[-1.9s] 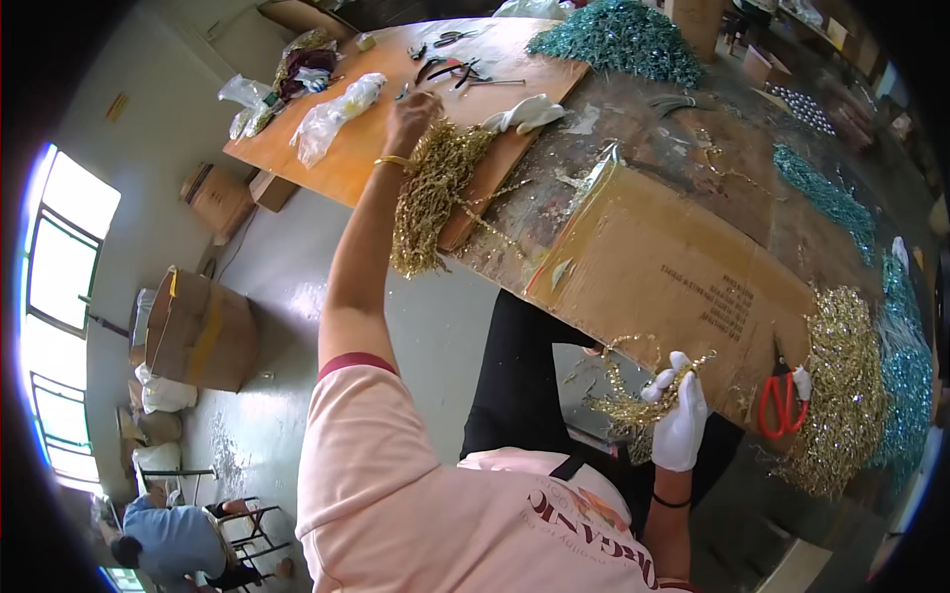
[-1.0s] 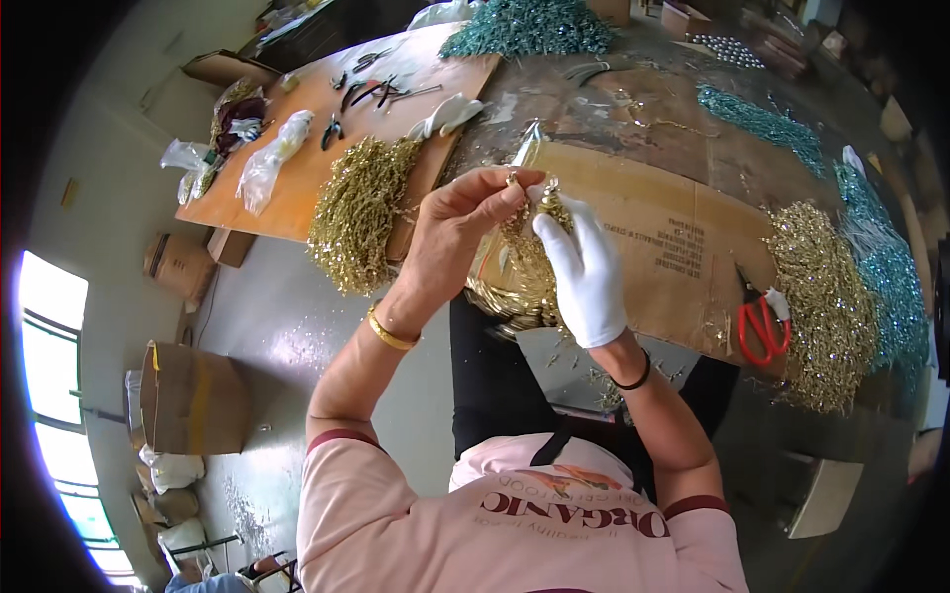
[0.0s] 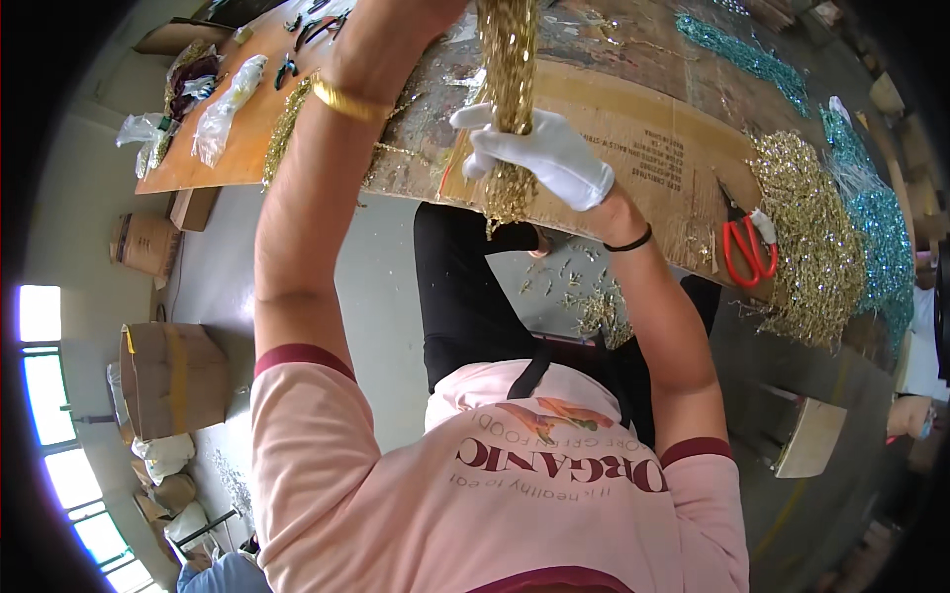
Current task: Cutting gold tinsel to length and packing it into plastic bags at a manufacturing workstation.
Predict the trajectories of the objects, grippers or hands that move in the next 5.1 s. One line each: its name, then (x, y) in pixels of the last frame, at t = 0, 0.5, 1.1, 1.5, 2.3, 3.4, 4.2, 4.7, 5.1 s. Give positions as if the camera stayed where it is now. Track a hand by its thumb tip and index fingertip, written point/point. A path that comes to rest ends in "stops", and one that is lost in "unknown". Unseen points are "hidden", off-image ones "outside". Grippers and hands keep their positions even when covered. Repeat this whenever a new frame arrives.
gold tinsel bundle: (509, 82) (508, 60) (330, 168) (260, 173) (297, 143) (326, 117) stops
gold tinsel bundle: hidden hidden hidden hidden hidden hidden (843, 201) (772, 184) (775, 216)
right hand: (474, 145)/(457, 130) (501, 147)/(473, 158) (405, 296)/(408, 304) (260, 268)/(269, 286) (353, 227)/(363, 224) (370, 141)/(383, 112) (867, 216)/(862, 201) (775, 217)/(786, 194) (836, 227)/(860, 237)

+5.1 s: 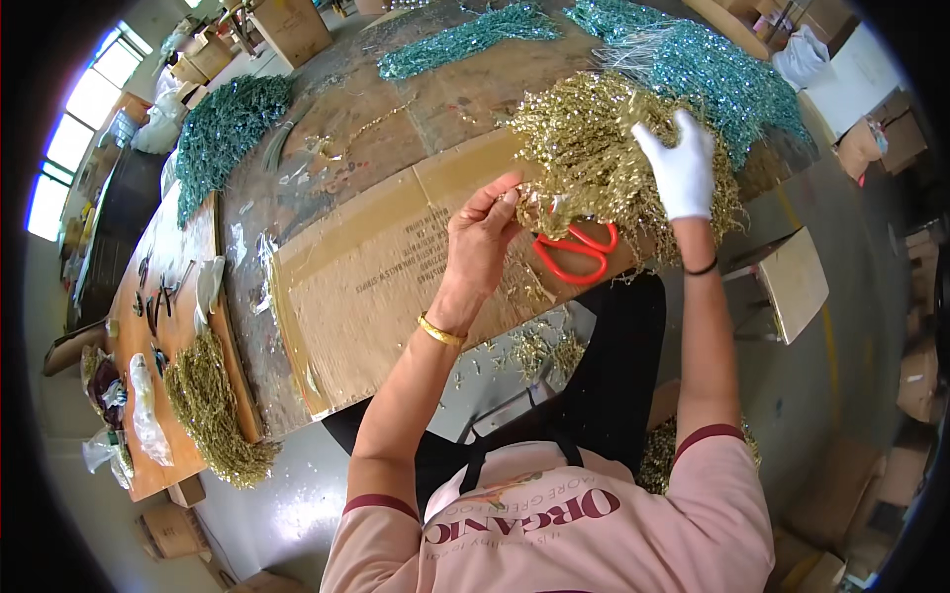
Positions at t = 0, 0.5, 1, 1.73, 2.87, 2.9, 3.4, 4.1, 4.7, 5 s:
gold tinsel bundle: (572, 185) (567, 182) (402, 62) (380, 336) (439, 347) (437, 347) (423, 373) (383, 404) (444, 420) (436, 387)
left hand: (510, 193)/(519, 174) (544, 201)/(544, 187) (195, 68)/(181, 53) (258, 246)/(245, 221) (309, 393)/(307, 387) (308, 393)/(306, 387) (296, 398)/(298, 394) (331, 408)/(323, 408) (313, 434)/(313, 427) (306, 427)/(303, 418)
right hand: (645, 123)/(680, 104) (541, 205)/(559, 194) (647, 149)/(653, 145) (279, 313)/(266, 264) (560, 319)/(544, 297) (558, 315)/(542, 290) (580, 361)/(564, 328) (404, 418)/(392, 392) (560, 421)/(545, 411) (551, 348)/(532, 340)

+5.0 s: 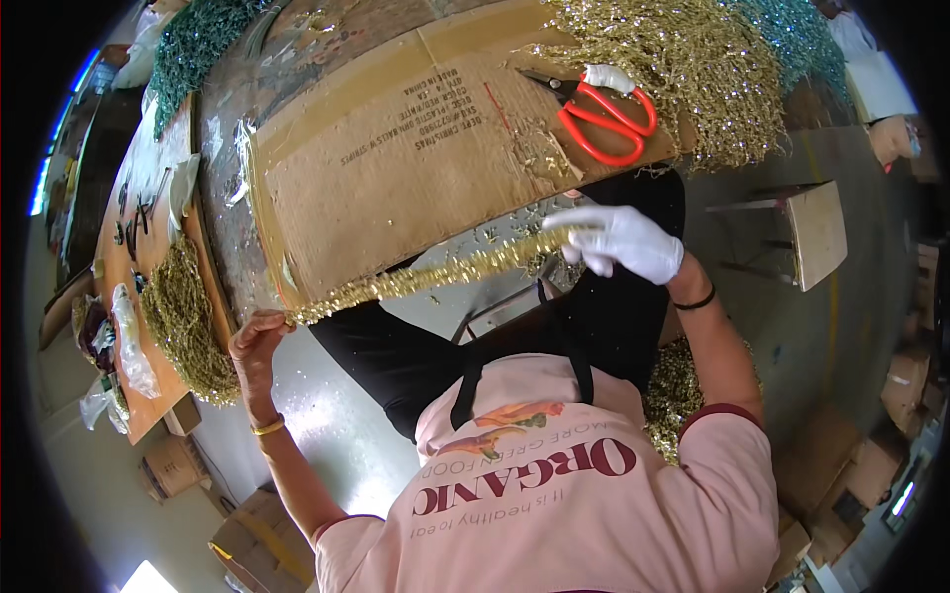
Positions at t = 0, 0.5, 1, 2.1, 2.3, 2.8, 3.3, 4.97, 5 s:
gold tinsel bundle: (430, 276) (416, 239) (413, 233) (403, 246) (466, 212) (419, 235) stops
left hand: (284, 330)/(280, 321) (283, 310)/(281, 301) (296, 299)/(294, 290) (244, 321)/(237, 306) (446, 246)/(452, 222) (514, 203)/(521, 189) (509, 200)/(518, 184) (513, 203)/(522, 191) (513, 205)/(523, 192)
right hand: (572, 236)/(548, 226) (550, 194)/(543, 170) (573, 182)/(552, 160) (537, 198)/(527, 174) (546, 196)/(540, 170) (560, 183)/(560, 150) (543, 192)/(537, 177) (600, 96)/(602, 85) (599, 94)/(602, 87)

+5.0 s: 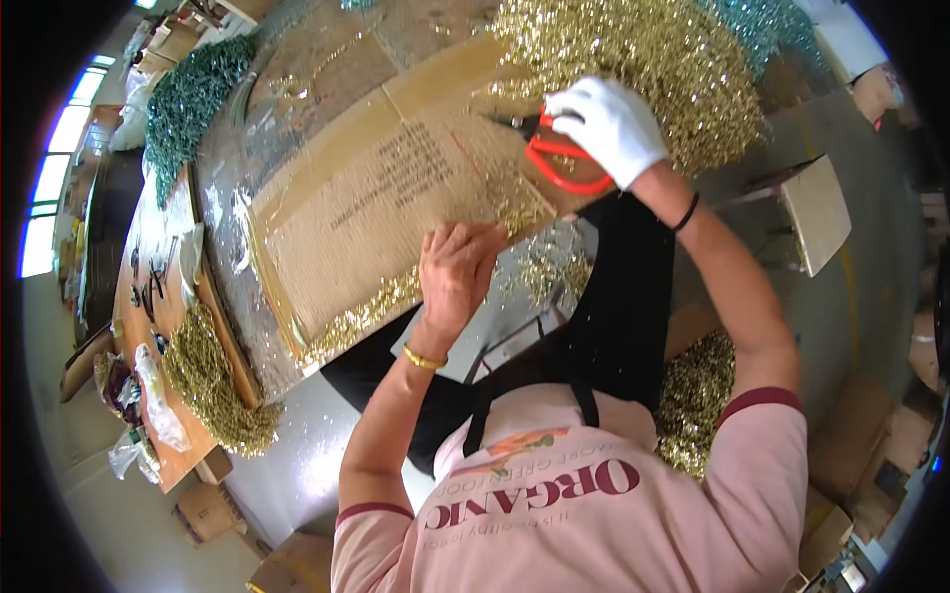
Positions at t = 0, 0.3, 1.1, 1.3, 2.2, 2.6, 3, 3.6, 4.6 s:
gold tinsel bundle: (408, 288) (398, 296) (409, 278) (408, 278) (409, 277) (385, 298) (392, 295) (406, 281) (408, 284)
red-handled scissors: (555, 142) (535, 147) (576, 126) (583, 119) (534, 179) stops
left hand: (494, 246)/(501, 232) (484, 250)/(488, 236) (516, 236)/(512, 234) (516, 237)/(511, 232) (515, 234)/(505, 221) (308, 352)/(293, 338) (304, 364)/(299, 357) (299, 357)/(292, 349) (304, 362)/(299, 353)
right hand: (561, 120)/(563, 112) (555, 160)/(550, 123) (584, 134)/(587, 117) (590, 127)/(592, 112) (524, 189)/(526, 169) (519, 191)/(532, 165) (521, 191)/(534, 168) (527, 183)/(533, 154) (526, 192)/(535, 164)

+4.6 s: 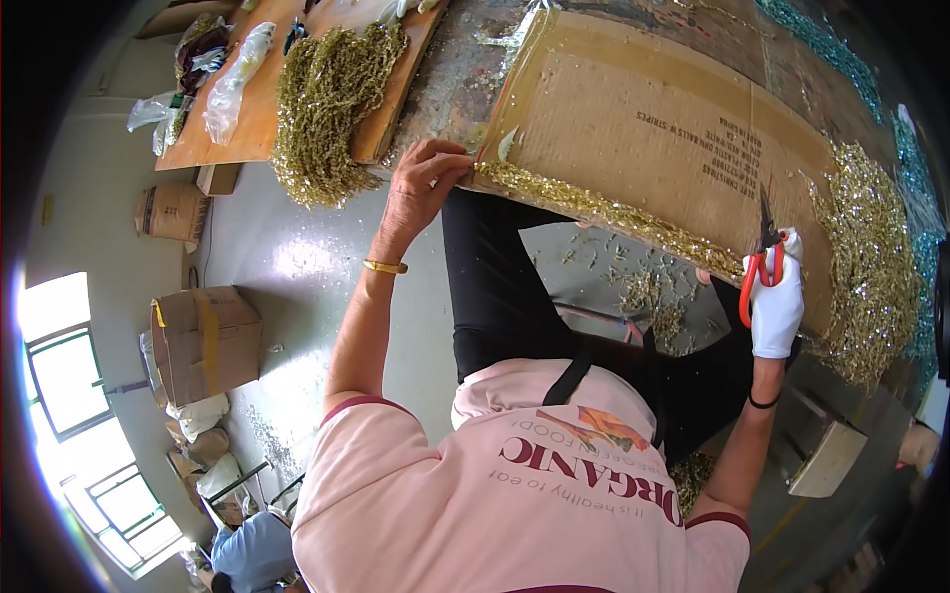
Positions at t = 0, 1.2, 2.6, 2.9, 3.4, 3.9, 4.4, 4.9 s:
red-handled scissors: (766, 256) (765, 282) (766, 302) (758, 275) (762, 271) (766, 281) (747, 260) (751, 249)
left hand: (461, 171)/(469, 161) (473, 168)/(481, 158) (719, 273)/(731, 268) (711, 258)/(731, 252) (468, 177)/(470, 162) (467, 172)/(467, 165) (579, 205)/(603, 183) (720, 273)/(737, 262)
right hand: (753, 259)/(772, 250) (761, 285)/(774, 270) (749, 287)/(769, 277) (747, 276)/(768, 258) (752, 276)/(765, 262) (753, 274)/(768, 261) (738, 273)/(760, 260) (749, 266)/(765, 248)

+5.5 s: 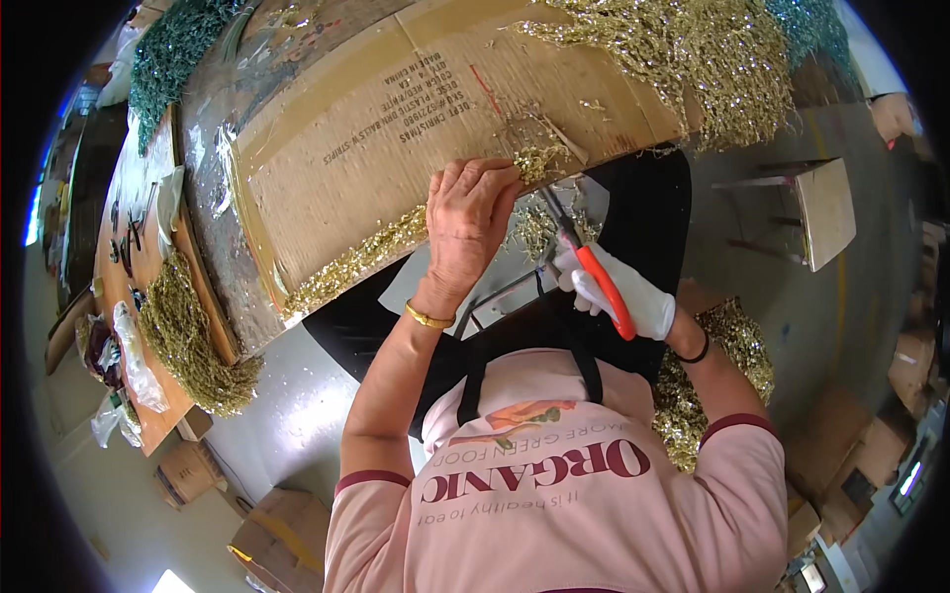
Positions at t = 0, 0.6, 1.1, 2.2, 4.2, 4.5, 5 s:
right hand: (574, 274)/(558, 261) (569, 274)/(567, 267) (552, 270)/(566, 258) (579, 285)/(543, 250) (545, 249)/(566, 265) (557, 269)/(558, 266) (559, 271)/(539, 245)

